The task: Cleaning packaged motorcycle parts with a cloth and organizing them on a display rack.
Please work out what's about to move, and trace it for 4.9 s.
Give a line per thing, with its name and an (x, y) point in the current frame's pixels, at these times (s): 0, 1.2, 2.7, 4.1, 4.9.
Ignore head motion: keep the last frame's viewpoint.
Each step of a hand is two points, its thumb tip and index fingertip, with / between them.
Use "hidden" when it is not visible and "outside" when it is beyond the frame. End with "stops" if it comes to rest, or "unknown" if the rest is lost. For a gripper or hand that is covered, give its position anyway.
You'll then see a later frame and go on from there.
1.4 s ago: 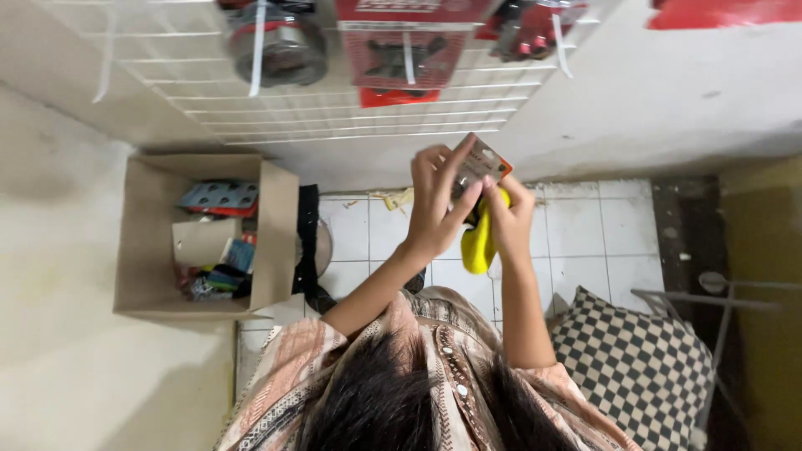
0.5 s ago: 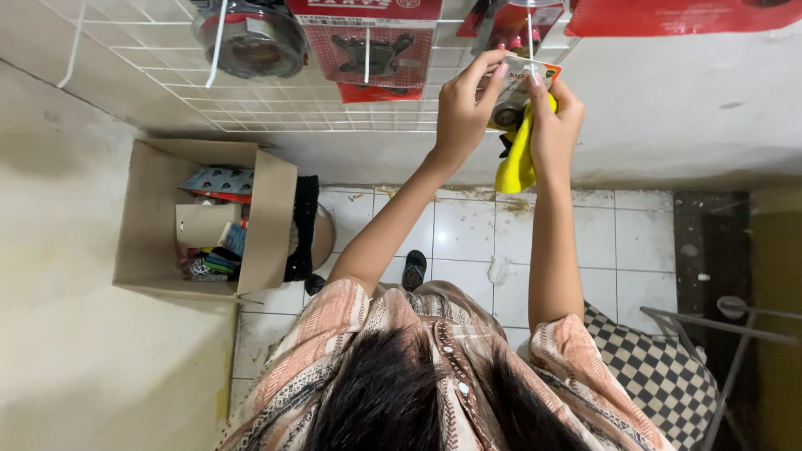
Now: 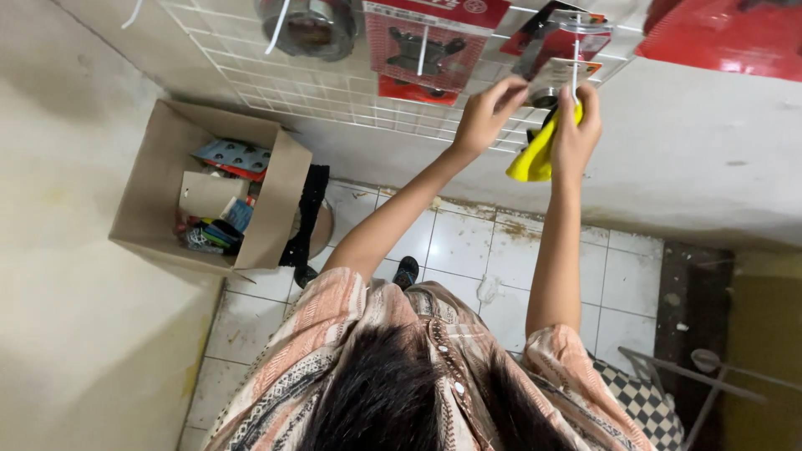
yellow and black cloth: (539, 150) (244, 218) (242, 231) (264, 242) (218, 240)
grey blister pack with chain: hidden hidden hidden (243, 242) (191, 231)
small blue and white packet: (238, 214) (238, 214) (220, 225) (205, 181) (205, 181)
left hand: (524, 99)/(526, 84) (230, 214)/(222, 211) (208, 240)/(212, 236) (231, 247)/(245, 253) (224, 234)/(228, 238)
right hand: (565, 92)/(568, 88) (235, 203)/(247, 202) (230, 218)/(213, 209) (231, 232)/(237, 212) (194, 229)/(203, 230)

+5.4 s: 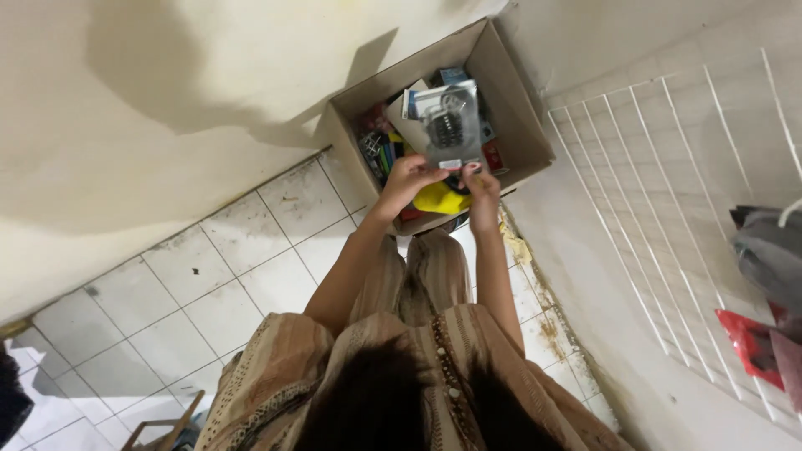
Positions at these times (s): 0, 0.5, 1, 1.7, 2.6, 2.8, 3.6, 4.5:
yellow and black cloth: (441, 198) (493, 219) (509, 255) outside (708, 415) (703, 419) (718, 399) (719, 408)
grey blister pack with chain: (450, 124) (506, 128) (503, 296) (636, 365) (669, 389) (688, 406) (723, 413) (739, 433)
left hand: (455, 170)/(435, 181) (503, 206)/(485, 204) (485, 231)/(490, 258) (627, 367)/(662, 323) (694, 379)/(709, 362) (722, 407)/(725, 372) (744, 395)/(748, 404) (791, 439)/(776, 399)
right hand: (470, 162)/(464, 183) (561, 179)/(540, 184) (538, 276)/(527, 276) outside (682, 403)/(749, 403) (696, 403)/(738, 397) (702, 381)/(729, 376) (712, 391)/(728, 387)

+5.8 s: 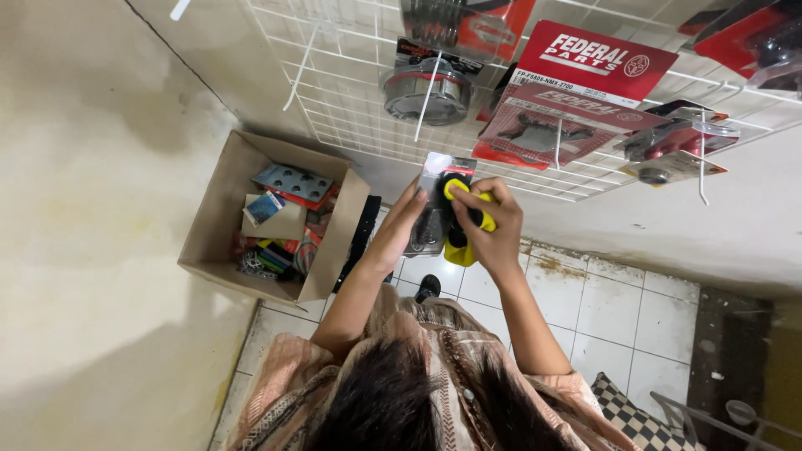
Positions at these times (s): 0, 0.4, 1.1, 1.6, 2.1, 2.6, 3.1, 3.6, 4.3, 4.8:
yellow and black cloth: (465, 215) (460, 211) (468, 211) (465, 213) (490, 205) (503, 205) (450, 252) (436, 237) (472, 239) (480, 236)
grey blister pack with chain: (437, 204) (433, 202) (446, 206) (450, 213) (456, 216) (457, 210) (439, 175) (429, 176) (433, 186) (468, 195)
left hand: (426, 192)/(433, 165) (422, 188)/(425, 160) (438, 191)/(445, 163) (451, 199)/(465, 173) (447, 204)/(461, 178) (445, 193)/(459, 166) (399, 168)/(458, 163) (395, 169)/(444, 167) (398, 175)/(445, 153) (454, 200)/(473, 169)
right hand: (452, 203)/(452, 189) (447, 210)/(452, 185) (458, 216)/(458, 194) (454, 216)/(453, 195) (483, 204)/(480, 182) (501, 205)/(496, 183) (440, 249)/(429, 231) (429, 240)/(425, 224) (468, 228)/(466, 216) (469, 209)/(470, 201)

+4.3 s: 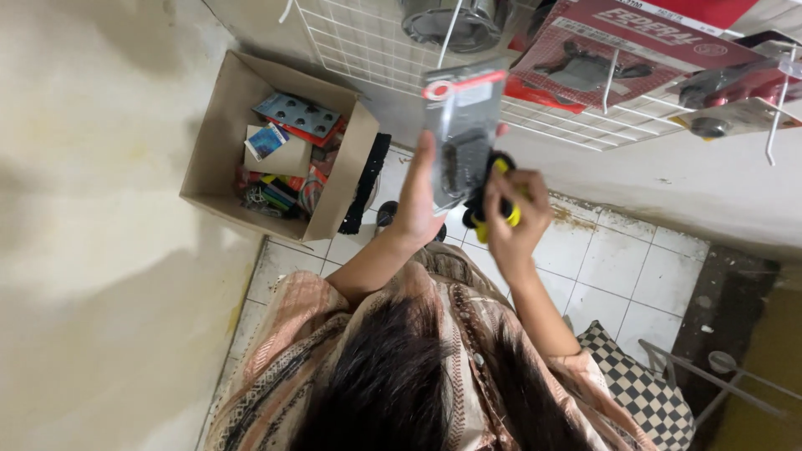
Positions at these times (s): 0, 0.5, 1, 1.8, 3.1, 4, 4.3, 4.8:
yellow and black cloth: (494, 198) (507, 195) (511, 182) (467, 189) (521, 138) (524, 142) (490, 196) (530, 194)
grey blister pack with chain: (461, 135) (501, 149) (488, 148) (469, 140) (487, 169) (486, 172) (470, 134) (535, 120)
left hand: (423, 120)/(478, 96) (486, 154)/(510, 118) (469, 146)/(502, 111) (443, 144)/(469, 107) (476, 159)/(506, 120) (477, 164)/(498, 120) (441, 122)/(445, 83) (487, 139)/(472, 78)
right hand: (490, 185)/(490, 171) (496, 164)/(498, 155) (505, 149)/(502, 149) (455, 176)/(460, 154) (508, 150)/(512, 103) (512, 148)/(522, 110) (477, 196)/(499, 152) (507, 171)/(567, 145)

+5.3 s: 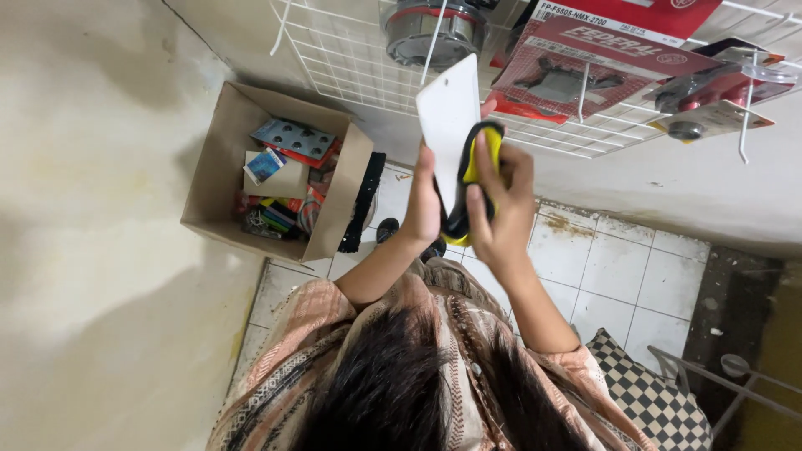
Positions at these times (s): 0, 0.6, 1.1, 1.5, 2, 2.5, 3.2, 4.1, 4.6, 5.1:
yellow and black cloth: (475, 178) (475, 213) (547, 248) (559, 275) (641, 226) (638, 211) (520, 189) (286, 227) (334, 234) (319, 252)
grey blister pack with chain: (451, 128) (493, 145) (557, 182) (586, 220) (679, 177) (670, 162) (656, 98) hidden hidden hidden
red packet with ring seals: hidden hidden hidden hidden hidden hidden hidden (289, 248) (301, 250) (279, 268)
left hand: (428, 147)/(451, 103) (464, 137)/(502, 136) (554, 224)/(564, 157) (580, 244)/(588, 187) (512, 221)/(508, 183) (495, 209)/(492, 177) (418, 209)/(422, 203) (272, 243)/(278, 240) (318, 262)/(316, 267) (294, 250)/(270, 254)
right hand: (474, 189)/(475, 139) (462, 225)/(481, 178) (605, 223)/(620, 200) (618, 220)/(615, 215) (733, 167)/(721, 171) (726, 148)/(715, 152) (582, 146)/(591, 137) (280, 220)/(265, 198) (311, 235)/(298, 218) (294, 252)/(289, 252)

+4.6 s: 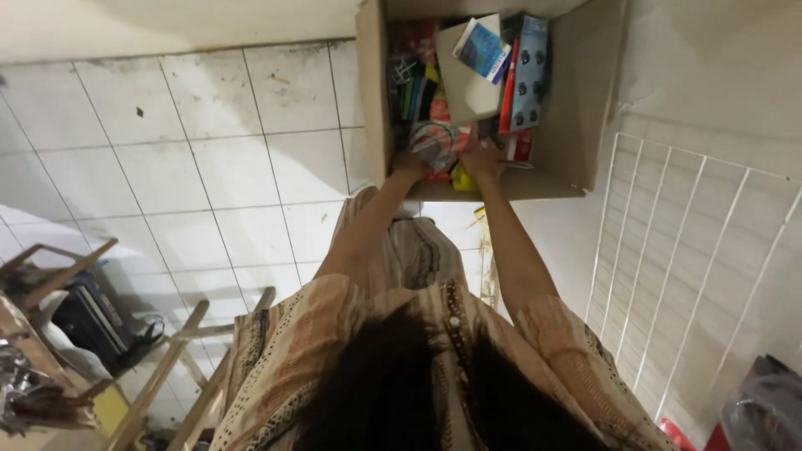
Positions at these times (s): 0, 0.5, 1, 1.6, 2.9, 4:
yellow and black cloth: (464, 177) (450, 178) (467, 180) (541, 166) (517, 167) (496, 162)
blue card of black parts: (530, 73) (530, 73) (530, 73) (529, 75) (542, 79) (512, 79)
red packet with ring seals: (439, 144) (426, 141) (429, 125) (430, 125) (444, 143) (439, 148)
left hand: (430, 168)/(419, 162) (457, 160)/(439, 122) (414, 137)/(425, 113) (410, 138)/(422, 120) (445, 184)/(443, 181) (440, 174)/(439, 173)
right hand: (458, 150)/(473, 127) (445, 150)/(440, 138) (454, 159)/(466, 139) (535, 140)/(534, 144) (521, 139)/(532, 136) (481, 148)/(481, 156)

